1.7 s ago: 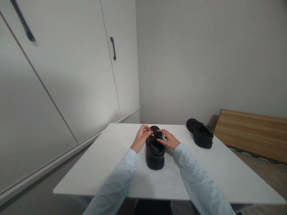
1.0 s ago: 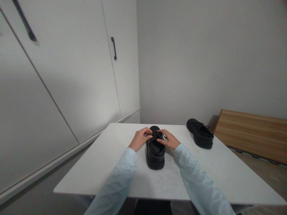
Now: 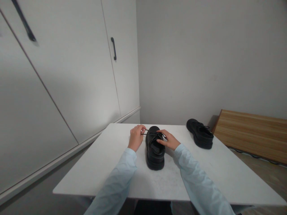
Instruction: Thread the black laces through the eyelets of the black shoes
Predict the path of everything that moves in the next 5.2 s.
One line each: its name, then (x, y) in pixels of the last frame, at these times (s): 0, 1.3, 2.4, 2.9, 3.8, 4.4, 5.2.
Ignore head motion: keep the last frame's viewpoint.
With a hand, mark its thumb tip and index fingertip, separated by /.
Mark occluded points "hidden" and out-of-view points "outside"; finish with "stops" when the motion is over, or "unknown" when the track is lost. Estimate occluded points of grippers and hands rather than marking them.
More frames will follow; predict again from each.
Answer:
black shoelace: (151, 133) (158, 134) (161, 134) (160, 135) (164, 135) stops
left hand: (144, 131)/(147, 130) (155, 141)/(156, 135) stops
right hand: (157, 141)/(156, 132) (161, 133)/(161, 134) (164, 133)/(164, 132) (159, 134)/(162, 135) (165, 133)/(166, 135) (166, 129)/(168, 131) (167, 129)/(168, 130)

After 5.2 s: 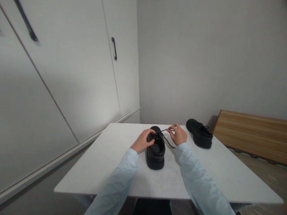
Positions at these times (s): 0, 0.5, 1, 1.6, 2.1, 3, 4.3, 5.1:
black shoelace: (164, 135) (161, 136) (158, 135) (157, 135) (157, 136) (157, 135) (156, 135) (154, 134)
left hand: (153, 141)/(156, 134) (149, 131)/(150, 131) (153, 135)/(152, 135) (152, 133)/(151, 134) (152, 133)/(151, 134) (153, 134)/(150, 132) (152, 134)/(149, 132) (146, 130)/(145, 128)
right hand: (167, 129)/(168, 130) (162, 135)/(161, 127) (159, 143)/(157, 130) stops

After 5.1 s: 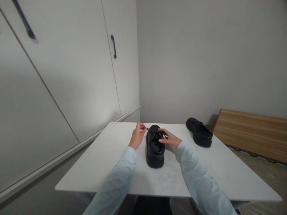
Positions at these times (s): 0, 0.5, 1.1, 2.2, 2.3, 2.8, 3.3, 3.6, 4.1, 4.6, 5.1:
black shoelace: (154, 133) (153, 133) (151, 132) (151, 134) (156, 134) (156, 134) (161, 134) (161, 134) (162, 134) stops
left hand: (146, 129)/(144, 127) (145, 126)/(142, 125) (144, 125)/(141, 125) (144, 126)/(144, 127) (144, 126)/(146, 129) (152, 132)/(152, 127) (154, 135)/(158, 131) (155, 136)/(156, 129) stops
right hand: (159, 141)/(157, 130) (159, 141)/(157, 130) (159, 141)/(157, 130) (159, 141)/(157, 130) (159, 141)/(157, 130) (163, 130)/(161, 130) (162, 133)/(163, 133) (161, 133)/(162, 133) (161, 132)/(162, 133) (162, 131)/(162, 126) (164, 130)/(165, 128)

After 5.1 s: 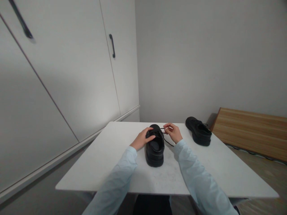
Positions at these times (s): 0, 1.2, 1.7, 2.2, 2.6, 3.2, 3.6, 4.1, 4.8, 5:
left hand: (155, 136)/(154, 129) (154, 137)/(153, 130) (154, 136)/(154, 130) (154, 136)/(154, 130) (155, 136)/(154, 130) (155, 136)/(154, 130) (154, 136)/(154, 130) (149, 131)/(148, 131) stops
right hand: (163, 129)/(164, 127) (170, 127)/(172, 128) (170, 124)/(172, 127) (171, 127)/(171, 128) (164, 132)/(166, 133) (169, 127)/(170, 128) (165, 130)/(164, 126) (160, 139)/(159, 129) stops

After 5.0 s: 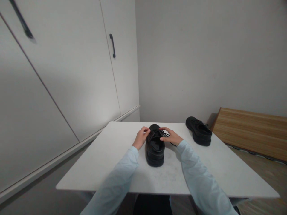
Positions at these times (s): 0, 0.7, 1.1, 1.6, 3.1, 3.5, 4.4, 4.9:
black shoelace: (159, 133) (157, 132) (157, 132) (156, 132) (151, 130) (152, 131) (146, 127) (157, 129)
left hand: (150, 131)/(149, 132) (151, 132)/(148, 130) (151, 132)/(147, 131) (149, 132)/(147, 130) (145, 129)/(144, 127) (148, 134)/(147, 132) (135, 123)/(133, 122) (154, 132)/(154, 131)
right hand: (160, 139)/(159, 129) (160, 139)/(159, 130) (160, 139)/(159, 130) (160, 138)/(159, 130) (160, 139)/(159, 130) (160, 138)/(160, 130) (161, 138)/(160, 129) (158, 136)/(157, 123)

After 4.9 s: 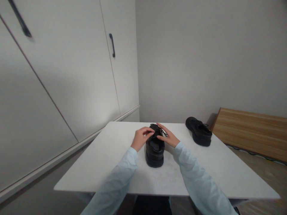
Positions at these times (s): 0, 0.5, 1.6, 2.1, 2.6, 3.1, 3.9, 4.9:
black shoelace: (157, 130) (157, 131) (164, 131) (162, 132) (161, 132) (158, 132) (155, 132) (146, 129)
left hand: (153, 133)/(153, 132) (155, 135)/(156, 133) (149, 132)/(149, 132) (149, 132)/(148, 132) (148, 130)/(148, 131) (145, 127)/(145, 129) (147, 132)/(146, 132) (133, 127)/(133, 127)
right hand: (157, 137)/(157, 124) (156, 135)/(153, 132) (166, 132)/(163, 127) (158, 140)/(158, 128) stops

